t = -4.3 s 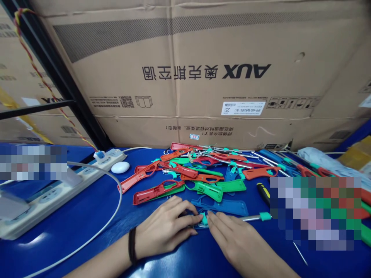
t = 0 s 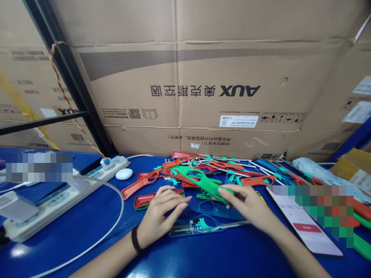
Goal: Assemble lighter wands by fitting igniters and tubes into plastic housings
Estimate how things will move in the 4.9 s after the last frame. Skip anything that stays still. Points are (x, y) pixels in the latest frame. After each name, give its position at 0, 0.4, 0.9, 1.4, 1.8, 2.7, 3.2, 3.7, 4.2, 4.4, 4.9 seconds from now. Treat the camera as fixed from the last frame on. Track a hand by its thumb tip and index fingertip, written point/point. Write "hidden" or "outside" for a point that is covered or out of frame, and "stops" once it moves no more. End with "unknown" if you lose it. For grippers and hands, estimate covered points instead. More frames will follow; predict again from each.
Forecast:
blue plastic housing cover: (216, 210) (216, 210) (215, 209) (217, 202) (214, 209) (202, 204) (195, 212) (199, 220) (198, 209) (199, 210) (199, 218)
green plastic housing half: (209, 185) (184, 196) (173, 180) (160, 185) stops
left hand: (185, 205)/(193, 201) (188, 203)/(189, 205) (175, 187)/(173, 173) (179, 193)/(182, 188) (198, 227)/(204, 203) (193, 221)/(197, 198) (187, 224)/(192, 207) (192, 236)/(198, 214) (188, 225)/(194, 202) (188, 222)/(193, 203) (188, 226)/(191, 210)
right hand: (216, 194)/(211, 198) (194, 221)/(188, 207) (218, 206)/(215, 204) (220, 205)/(218, 206) (207, 208)/(207, 206) (204, 204)/(193, 208) (212, 221)/(213, 212) (212, 236)/(209, 227) (216, 219)/(214, 217) (217, 219)/(216, 218) (215, 229)/(214, 231)

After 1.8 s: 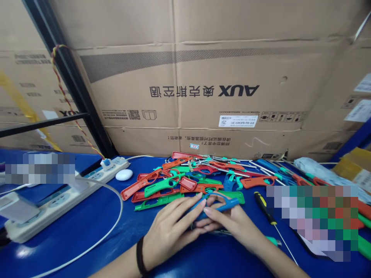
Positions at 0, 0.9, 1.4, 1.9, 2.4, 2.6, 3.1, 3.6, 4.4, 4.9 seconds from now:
blue lighter body with igniter and metal tube: (216, 230) (216, 230) (216, 230) (216, 230) (216, 230) (216, 230) (207, 224) stops
blue plastic housing cover: (213, 209) (202, 203) (195, 211) (199, 216) (198, 207) (199, 209) (199, 217) stops
left hand: (197, 227)/(203, 203) (192, 221)/(196, 198) (186, 224)/(192, 207) (192, 237)/(198, 215) (187, 225)/(193, 202) (187, 222)/(192, 203) (187, 227)/(191, 210) (183, 227)/(188, 207) (183, 225)/(189, 207) (182, 225)/(192, 206)
right hand: (206, 208)/(206, 206) (203, 204)/(192, 208) (211, 222)/(213, 212) (212, 237)/(208, 227) (216, 220)/(214, 218) (217, 220)/(216, 219) (215, 230)/(214, 231) stops

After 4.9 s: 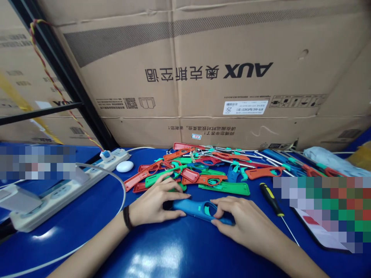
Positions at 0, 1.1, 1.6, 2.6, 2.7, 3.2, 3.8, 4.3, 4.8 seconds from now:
blue lighter body with igniter and metal tube: (208, 215) (208, 212) (207, 213) (206, 210) (207, 210) (207, 205) (208, 210) stops
blue plastic housing cover: (201, 210) (201, 207) (201, 208) (200, 205) (200, 205) (201, 201) (201, 206) stops
left hand: (184, 216)/(194, 198) (186, 216)/(195, 197) (187, 216)/(195, 197) (187, 214)/(196, 195) (188, 213)/(195, 195) (187, 209)/(195, 192) (189, 216)/(196, 200) (189, 213)/(196, 197) (188, 213)/(197, 196)
right hand: (219, 220)/(217, 222) (221, 216)/(217, 214) (220, 217)/(217, 215) (219, 213)/(217, 212) (218, 213)/(217, 211) (218, 208)/(217, 205) (216, 215)/(212, 201) (216, 212)/(218, 213) (214, 218)/(216, 215)

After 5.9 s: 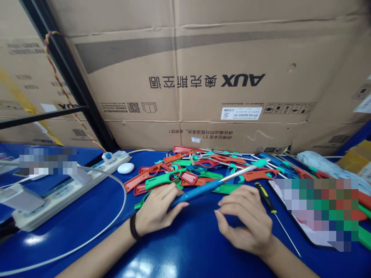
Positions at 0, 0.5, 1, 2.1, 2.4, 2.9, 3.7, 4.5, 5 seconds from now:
blue lighter body with igniter and metal tube: (208, 187) (213, 201) (214, 207) (215, 212) (215, 215) (213, 217) (210, 218) stops
blue plastic housing cover: (198, 192) (207, 212) (208, 219) (206, 211) (203, 213) (200, 214) (199, 214) (199, 218) (197, 214)
left hand: (186, 203)/(184, 199) (214, 210)/(211, 221) (217, 218)/(213, 234) (203, 219)/(209, 197) (195, 221)/(198, 202) (179, 221)/(186, 205) (180, 221)/(184, 205) (179, 219)/(191, 208) (168, 219)/(170, 199)
right hand: (215, 205)/(217, 210) (220, 183)/(223, 193) (213, 190)/(220, 199) (293, 156)/(287, 161) (266, 182)/(270, 189) (265, 222)/(264, 220) (235, 228)/(233, 221) (230, 234)/(225, 230) (243, 199)/(247, 198)

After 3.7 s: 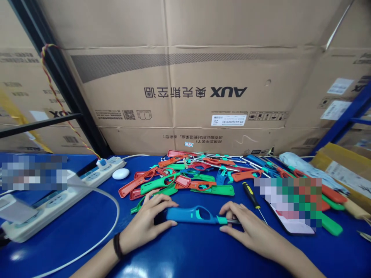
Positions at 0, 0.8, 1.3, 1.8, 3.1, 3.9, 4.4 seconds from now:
blue lighter body with igniter and metal tube: (202, 217) (201, 221) (202, 219) (202, 219) (194, 212) (197, 219) (209, 229)
blue plastic housing cover: (192, 215) (192, 218) (190, 215) (190, 215) (184, 209) (188, 213) (200, 221)
black and yellow screwdriver: (256, 205) (256, 205) (256, 205) (256, 205) (256, 205) (240, 199) (241, 203)
left hand: (174, 222)/(178, 207) (174, 220)/(184, 209) (163, 221)/(165, 202) (162, 208)/(164, 210) (162, 203)/(165, 202) (166, 208)/(170, 204) (181, 215)/(184, 209)
right hand: (224, 224)/(222, 219) (220, 231)/(216, 227) (231, 198)/(234, 198) (240, 188)/(252, 195) (198, 208)/(186, 203) (230, 191)/(235, 183) (230, 194)/(238, 198)

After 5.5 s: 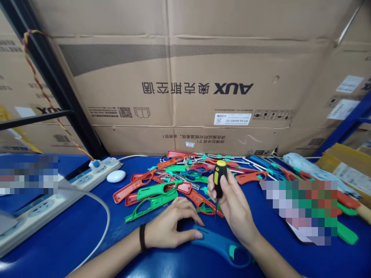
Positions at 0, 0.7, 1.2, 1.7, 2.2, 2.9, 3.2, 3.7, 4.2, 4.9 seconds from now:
blue lighter body with igniter and metal tube: (227, 249) (219, 244) (214, 243) (213, 242) (213, 243) (212, 243) (212, 243) (210, 240) (206, 241) (206, 234)
blue plastic housing cover: (218, 244) (208, 239) (206, 239) (205, 239) (205, 239) (205, 239) (205, 239) (204, 238) (202, 239) (201, 230)
black and yellow screwdriver: (219, 193) (203, 205) (200, 207) (194, 212) (196, 209) (194, 209) (197, 208) (208, 205) (221, 200) (210, 177)
left hand: (203, 242)/(205, 227) (203, 255)/(205, 228) (203, 256)/(205, 228) (202, 254)/(203, 226) (203, 254)/(204, 226) (202, 254)/(205, 226) (202, 254)/(205, 227) (200, 251)/(203, 227) (211, 254)/(211, 220) (209, 241)/(205, 220)
right hand: (220, 177)/(214, 180) (213, 189)/(201, 187) (210, 193)/(198, 192) (204, 201)/(196, 195) (209, 193)/(198, 191) (206, 191)/(193, 191) (210, 190)/(197, 191) (206, 198)/(202, 194) (209, 184)/(191, 201) (213, 179)/(199, 187)

